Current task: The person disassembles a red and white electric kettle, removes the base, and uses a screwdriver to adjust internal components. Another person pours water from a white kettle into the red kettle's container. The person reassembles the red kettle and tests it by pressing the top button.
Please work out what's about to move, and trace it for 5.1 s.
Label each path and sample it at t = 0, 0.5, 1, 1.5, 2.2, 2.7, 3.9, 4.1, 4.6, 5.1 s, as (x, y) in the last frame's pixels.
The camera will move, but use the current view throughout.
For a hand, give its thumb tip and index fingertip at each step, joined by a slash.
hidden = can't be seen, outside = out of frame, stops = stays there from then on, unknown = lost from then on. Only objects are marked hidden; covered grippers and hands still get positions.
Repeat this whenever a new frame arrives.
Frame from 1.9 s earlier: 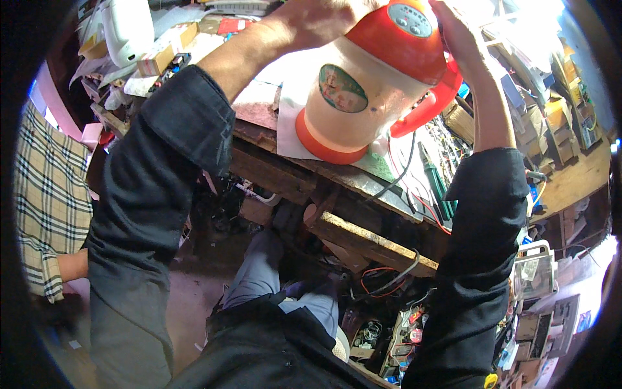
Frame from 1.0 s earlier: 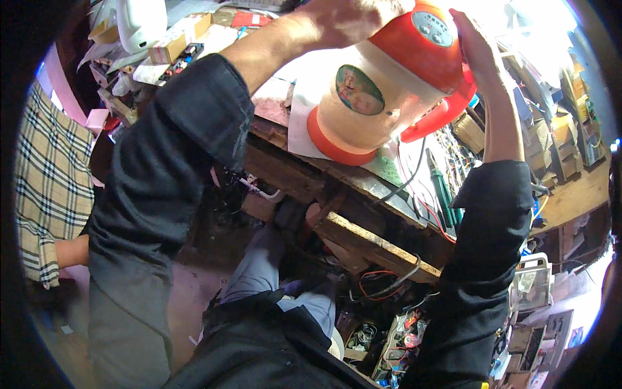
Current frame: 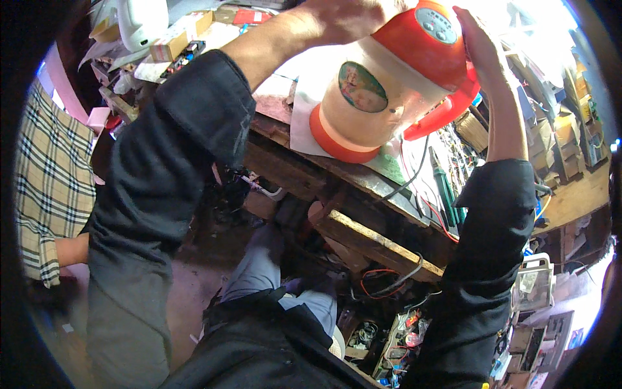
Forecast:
right hand: (456, 11)/(449, 23) (459, 9)/(446, 9) (460, 10)/(450, 10) (452, 7)/(444, 19) (458, 11)/(450, 13) stops

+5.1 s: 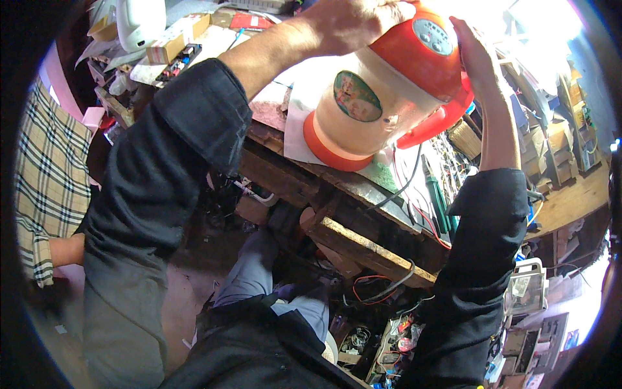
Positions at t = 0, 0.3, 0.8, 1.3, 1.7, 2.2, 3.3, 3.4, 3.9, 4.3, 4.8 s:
left hand: (405, 17)/(411, 1) (404, 17)/(410, 3) (403, 17)/(411, 2) (404, 17)/(410, 3) (403, 16)/(411, 1) (401, 17)/(409, 2) (399, 20)/(410, 10) (399, 21)/(410, 9) (397, 21)/(407, 8) (395, 22)/(399, 9) (393, 14)/(404, 1)
right hand: (455, 19)/(443, 21) (457, 21)/(445, 20) (457, 21)/(445, 20) (456, 19)/(443, 19) (454, 18)/(443, 21) (453, 19)/(442, 22) (450, 17)/(438, 28) (450, 17)/(438, 28) (451, 16)/(436, 29) (440, 19)/(424, 31) (433, 10)/(426, 25)

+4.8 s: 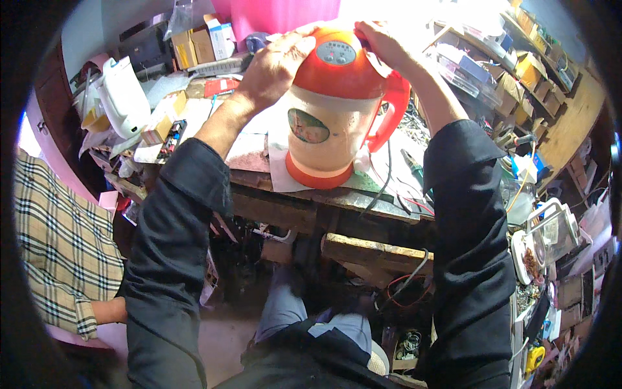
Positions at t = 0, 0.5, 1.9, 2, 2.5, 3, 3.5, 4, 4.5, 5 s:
right hand: (350, 20)/(351, 36) (351, 24)/(349, 36) (361, 22)/(361, 44) (362, 22)/(362, 43) (361, 23)/(360, 44) (362, 22)/(362, 41) (361, 28)/(365, 46) (362, 28)/(363, 46) stops

